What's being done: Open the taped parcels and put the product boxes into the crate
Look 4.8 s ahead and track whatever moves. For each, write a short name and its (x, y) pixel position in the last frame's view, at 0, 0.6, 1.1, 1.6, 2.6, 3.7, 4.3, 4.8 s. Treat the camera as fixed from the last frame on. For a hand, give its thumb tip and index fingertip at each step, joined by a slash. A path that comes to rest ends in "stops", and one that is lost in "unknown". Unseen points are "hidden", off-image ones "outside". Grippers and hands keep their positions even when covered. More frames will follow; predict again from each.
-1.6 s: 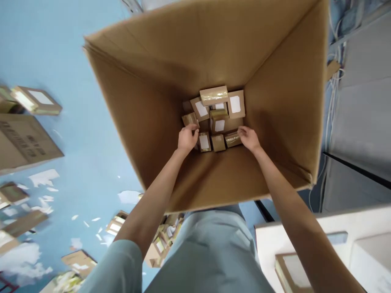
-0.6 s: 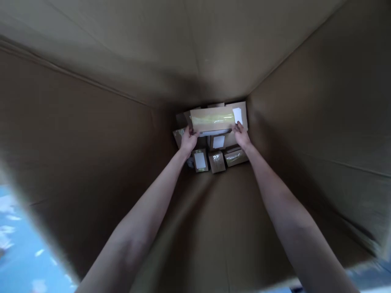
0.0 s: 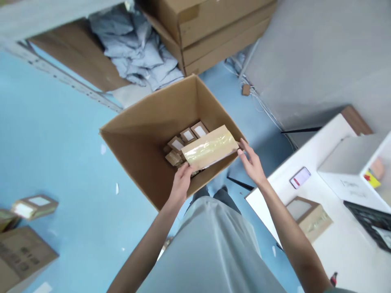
cardboard parcel with yellow tape: (210, 148) outside (343, 252) (336, 256) stops
taped parcel with white labels: (196, 149) (196, 149) (196, 149) (196, 149) (196, 149) (191, 149) (205, 145) (329, 195)
left hand: (194, 165)/(195, 162) (390, 292)/(362, 280) (348, 288)/(335, 277) (291, 222)/(284, 211) (188, 156)/(188, 156) (185, 148)/(186, 152) (196, 146)/(196, 151) (321, 206)/(314, 200)
right hand: (238, 150)/(237, 137) outside (364, 245)/(354, 237) (313, 198)/(303, 185) (202, 152)/(202, 151) (194, 145)/(196, 146) (216, 142)/(219, 145) (358, 246)/(348, 242)

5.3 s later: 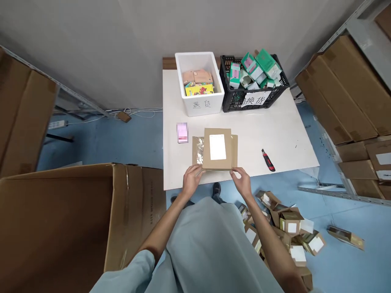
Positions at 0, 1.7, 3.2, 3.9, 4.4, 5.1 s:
cardboard parcel with yellow tape: (234, 151) (271, 109) (266, 115) stops
cardboard parcel with clear tape: (199, 151) (244, 117) (248, 120) stops
taped parcel with white labels: (218, 149) (254, 117) (221, 159) (217, 158) (217, 159) (218, 164)
left hand: (207, 169)/(207, 168) (251, 124)/(239, 121) (214, 175)/(214, 157) (209, 171)/(197, 154) (207, 171)/(204, 165) (201, 175)/(202, 170)
right hand: (231, 170)/(229, 171) (278, 110)/(271, 113) (242, 154)/(245, 159) (240, 155)/(241, 161) unknown

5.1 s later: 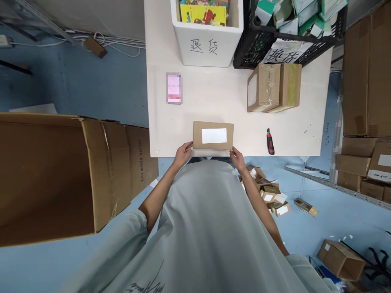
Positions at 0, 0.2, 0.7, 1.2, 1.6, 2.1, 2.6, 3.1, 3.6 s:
taped parcel with white labels: (213, 137) (213, 133) (216, 136) (216, 135) (227, 136) (220, 135) (203, 134) (203, 132) (215, 146)
left hand: (192, 148)/(194, 142) (194, 146)/(194, 140) (197, 140)/(195, 136) (199, 144)/(196, 136) (224, 156)/(226, 142) (207, 148)/(207, 136) (185, 143)/(184, 138) (184, 138)/(182, 139) (198, 159)/(195, 159)
right hand: (228, 150)/(226, 145) (229, 149)/(228, 144) (234, 139)/(234, 136) (236, 141)/(236, 138) (248, 142)/(245, 139) (239, 140)/(237, 138) (216, 140)/(215, 137) (217, 135)/(217, 136) (234, 154)/(234, 158)

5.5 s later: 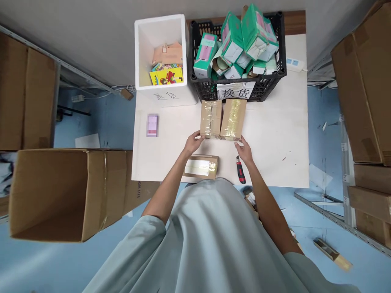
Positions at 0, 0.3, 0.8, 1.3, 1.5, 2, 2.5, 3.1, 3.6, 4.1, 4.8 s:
taped parcel with white labels: (201, 167) (200, 166) (204, 165) (197, 166) (192, 167) (194, 165) (193, 165) (194, 165) (195, 167) (192, 168) (184, 167)
red and black utility knife: (240, 170) (239, 167) (222, 174) (207, 175) (199, 170) (172, 171) (171, 171) (180, 173) (217, 175) (217, 171) (203, 172)
right hand: (234, 143)/(239, 136) (235, 168)/(242, 162) (223, 168)/(225, 170) (209, 168)/(213, 169) (198, 170)/(205, 167) (175, 173)/(181, 167) (178, 173)/(178, 166) (180, 172)/(184, 168) (214, 174)/(216, 171) (215, 171)/(216, 169) (202, 167)/(204, 169)

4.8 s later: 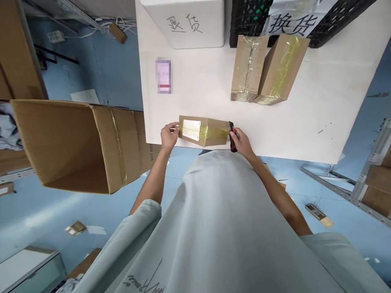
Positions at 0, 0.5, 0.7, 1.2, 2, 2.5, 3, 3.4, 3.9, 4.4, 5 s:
taped parcel with white labels: (204, 131) (214, 128) (215, 131) (208, 133) (207, 133) (210, 135) (211, 136) (210, 136) (213, 133) (211, 132) (213, 135)
red and black utility knife: (233, 137) (235, 133) (234, 131) (218, 144) (200, 143) (201, 149) (203, 156) (229, 150) (234, 146) (230, 144) (231, 159)
left hand: (178, 129)/(179, 124) (197, 133)/(199, 127) (203, 135)/(207, 131) (200, 130)/(202, 125) (199, 129)/(201, 125) (199, 130)/(202, 127) (199, 129)/(203, 126) (205, 131)/(212, 124) (223, 141)/(230, 140) (224, 142)/(231, 140) (222, 144)/(232, 147)
right hand: (231, 131)/(230, 134) (232, 128)/(232, 130) (229, 127)/(230, 129) (210, 144)/(216, 140) (197, 146)/(202, 140) (198, 151)/(205, 147) (201, 160)/(206, 155) (224, 153)/(230, 145) (232, 148)/(236, 137) (228, 145)/(234, 139) (229, 161)/(235, 155)

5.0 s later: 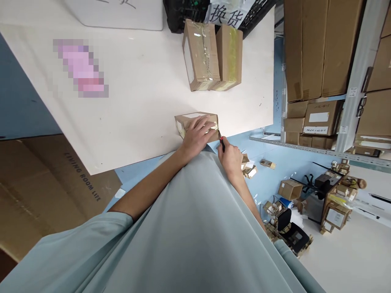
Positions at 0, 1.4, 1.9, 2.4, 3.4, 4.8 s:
taped parcel with white labels: (197, 127) (192, 125) (177, 132) (183, 121) (176, 121) (180, 119)
red and black utility knife: (222, 142) (227, 128) (206, 122) (212, 123) (171, 125) (212, 116)
left hand: (210, 132)/(218, 132) (200, 132)/(200, 122) (177, 146)/(165, 139) (163, 130)/(158, 124) (159, 128)/(159, 122) (157, 130)/(156, 121)
right hand: (222, 145)/(223, 139) (224, 121)/(221, 126) (198, 114)/(201, 120) (208, 116)/(208, 121) (173, 125)/(172, 123) (213, 116)/(209, 115)

